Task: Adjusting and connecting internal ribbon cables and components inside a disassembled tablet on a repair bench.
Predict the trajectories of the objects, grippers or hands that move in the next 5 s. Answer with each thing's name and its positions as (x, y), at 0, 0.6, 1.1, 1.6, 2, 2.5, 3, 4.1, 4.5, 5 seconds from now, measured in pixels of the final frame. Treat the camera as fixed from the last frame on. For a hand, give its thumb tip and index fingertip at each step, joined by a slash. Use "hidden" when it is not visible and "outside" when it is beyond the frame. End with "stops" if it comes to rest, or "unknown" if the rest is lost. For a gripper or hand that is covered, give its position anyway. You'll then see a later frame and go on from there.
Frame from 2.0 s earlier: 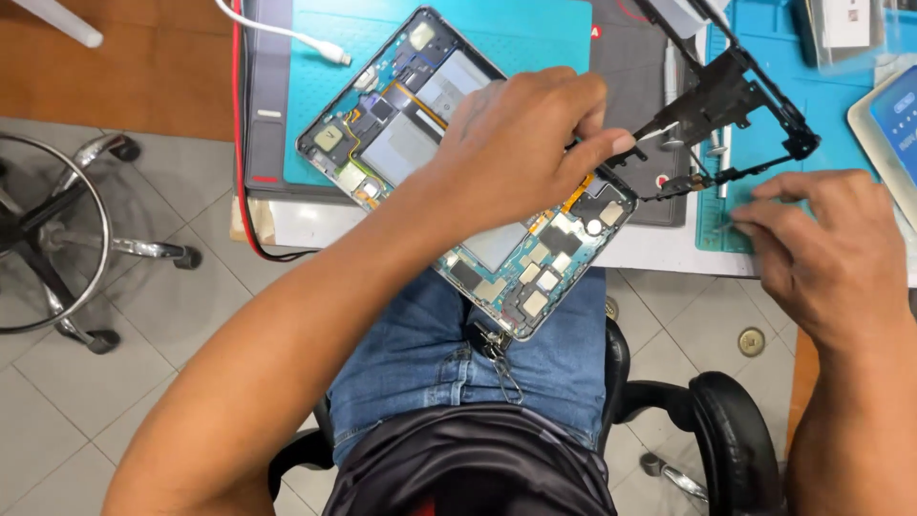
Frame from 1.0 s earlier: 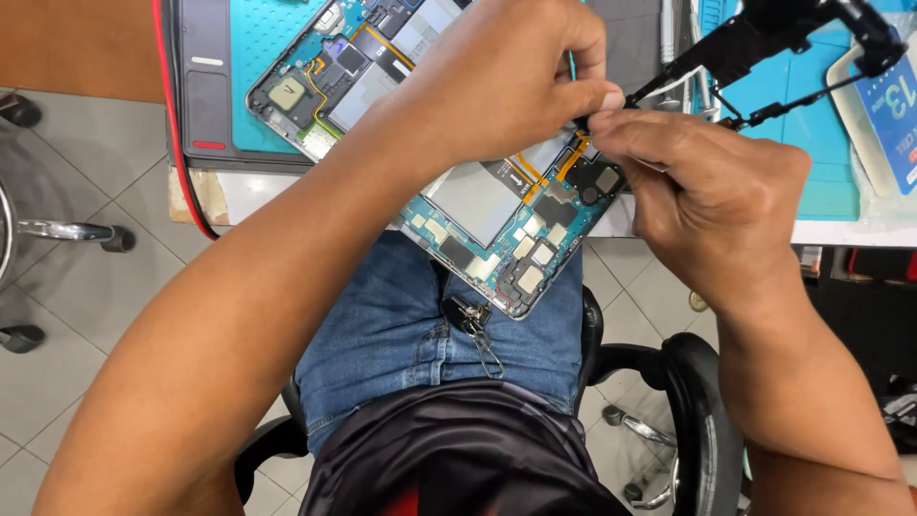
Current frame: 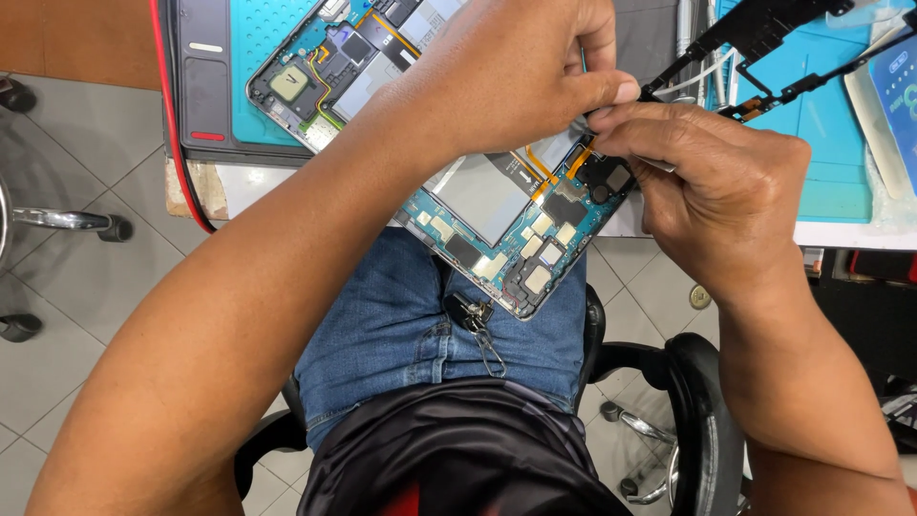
black plastic inner frame: (759, 29) (735, 24) (734, 24) (738, 32) (730, 42) (730, 38) (726, 41) (725, 43) (700, 50) (721, 55)
metal tweezers: (653, 163) (648, 159) (629, 162) (642, 158) (632, 179) (639, 172) (643, 157) (642, 163) (637, 169) (659, 180)
left hand: (630, 90)/(589, 92) (622, 87)/(582, 91) (616, 87)/(581, 96) (594, 96)/(584, 88) (567, 110)/(586, 104) (564, 125)/(584, 100) (567, 125)/(577, 103) (569, 120)/(579, 105) (561, 119)/(573, 109) (561, 129)/(580, 106)
right hand: (623, 124)/(601, 143) (649, 138)/(601, 148) (634, 144)/(584, 146) (614, 125)/(598, 142) (634, 153)/(585, 164) (654, 160)/(589, 161) (656, 147)/(596, 147) (663, 162)/(594, 153) (649, 153)/(591, 158) (677, 166)/(613, 163)

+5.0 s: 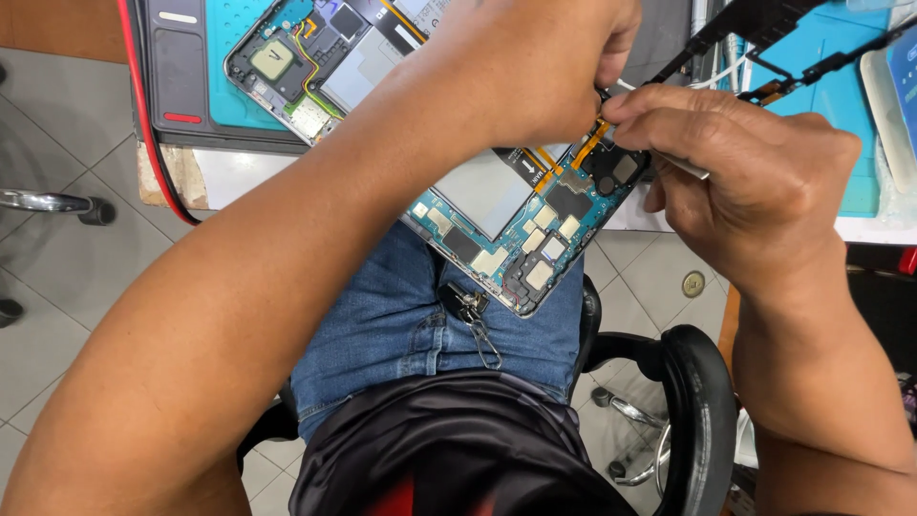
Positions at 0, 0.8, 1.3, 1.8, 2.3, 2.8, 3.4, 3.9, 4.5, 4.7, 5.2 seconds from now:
black plastic inner frame: (752, 26) (721, 29) (727, 20) (721, 25) (725, 26) (732, 26) (726, 26) (724, 23) (722, 21) (730, 21) (732, 24)
metal tweezers: (679, 163) (652, 152) (658, 148) (652, 145) (651, 161) (661, 178) hidden hidden hidden hidden (684, 128)
left hand: (572, 107)/(594, 82) (580, 107)/(589, 87) (588, 110)/(588, 85) (579, 99)/(593, 84) (569, 94)/(592, 83) (568, 93)/(592, 84) (574, 97)/(591, 83) (573, 92)/(593, 85) (593, 100)/(593, 88) (597, 111)/(592, 86) (557, 108)/(590, 86)
right hand: (698, 148)/(631, 143) (674, 134)/(602, 134) (675, 121)/(603, 130) (675, 121)/(602, 127) (638, 128)/(601, 145) (607, 146)/(611, 158) (674, 120)/(608, 132) (675, 113)/(614, 128) (686, 119)/(618, 119) (689, 116)/(623, 118) (712, 117)/(645, 119)

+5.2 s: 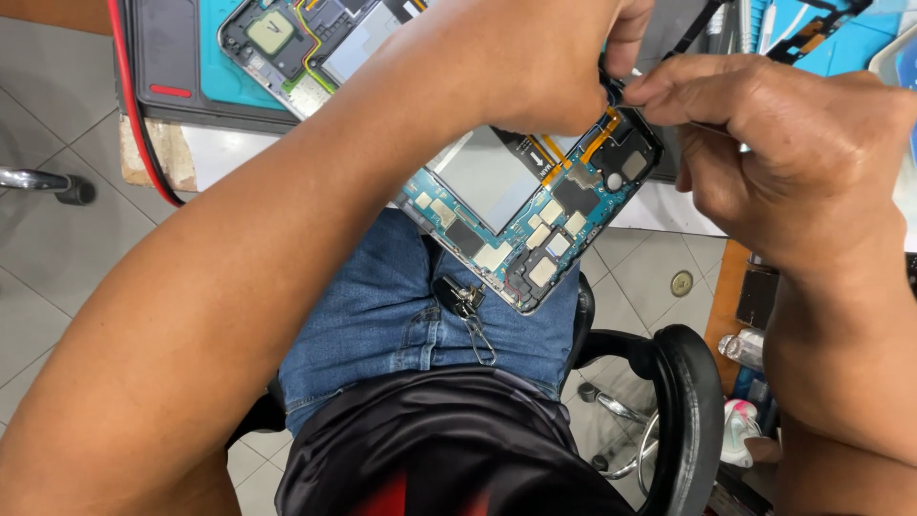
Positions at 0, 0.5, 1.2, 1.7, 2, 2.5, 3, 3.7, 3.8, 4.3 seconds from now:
black plastic inner frame: (757, 20) (774, 23) (799, 6) (793, 1) (793, 2) (769, 5) (791, 11) (825, 23) stops
metal tweezers: (702, 126) (676, 130) (639, 134) (631, 125) (631, 124) (631, 113) (633, 122) (653, 116) stops
left hand: (569, 100)/(605, 79) (612, 111)/(613, 79) (622, 95)/(603, 89) (585, 106)/(613, 77) (582, 109)/(612, 77) (579, 107)/(609, 76) (581, 114)/(610, 72) (576, 107)/(608, 99) (576, 119)/(596, 108) (563, 131)/(566, 123)
right hand: (731, 116)/(663, 115) (665, 154)/(665, 165) (649, 157)/(652, 160) (656, 156)/(652, 156) (655, 154)/(650, 155) (675, 132)/(659, 143) (679, 135)/(660, 151) (698, 137)/(675, 146) (696, 134)/(673, 147) (695, 143)/(677, 149)

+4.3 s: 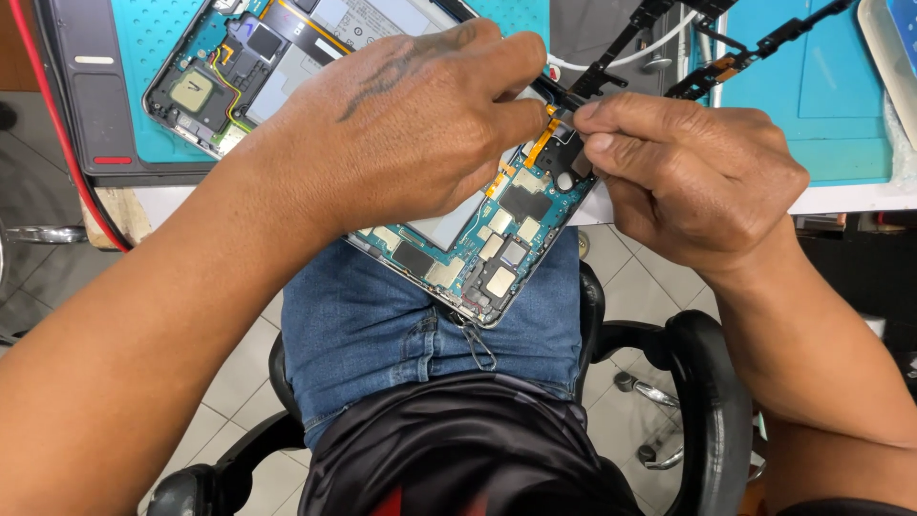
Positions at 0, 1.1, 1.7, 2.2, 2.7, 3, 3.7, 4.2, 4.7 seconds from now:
black plastic inner frame: (679, 20) (679, 20) (679, 20) (679, 20) (679, 20) (679, 20) (537, 93) (451, 137) (405, 128)
metal tweezers: (567, 119) (571, 121) (567, 124) (570, 129) (568, 132) (571, 132) (574, 166) (796, 285) (808, 214)
left hand: (496, 142)/(494, 135) (503, 157)/(476, 162) (462, 165)/(499, 149) (490, 153)/(479, 169) (493, 167)/(508, 139) (485, 144)/(494, 156) unknown
right hand: (613, 143)/(600, 149) (607, 153)/(599, 149) (611, 148)/(598, 155) (606, 154)/(599, 159) (609, 156)/(603, 164) (609, 156)/(604, 165) (617, 186)/(605, 207) (743, 236)/(759, 248) (764, 188)/(773, 190)

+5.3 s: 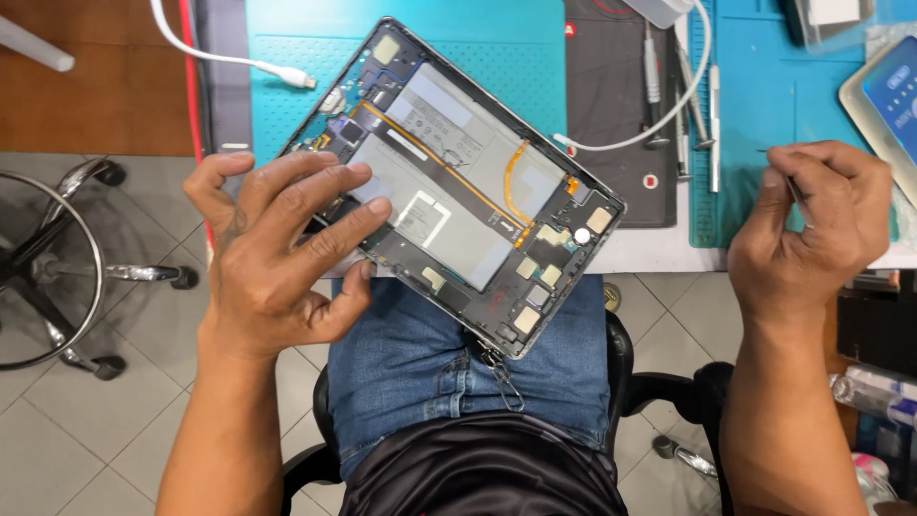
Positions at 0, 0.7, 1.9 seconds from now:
opened tablet: (444, 188) (444, 188) (451, 223)
black plastic inner frame: (444, 198) (445, 196) (453, 231)
metal tweezers: (792, 191) (737, 184) (737, 184)
left hand: (364, 255)/(388, 209) (389, 347)/(375, 340) (494, 328)/(515, 363)
right hand: (784, 158)/(778, 154) (743, 258)/(746, 240) (603, 267)/(594, 292)

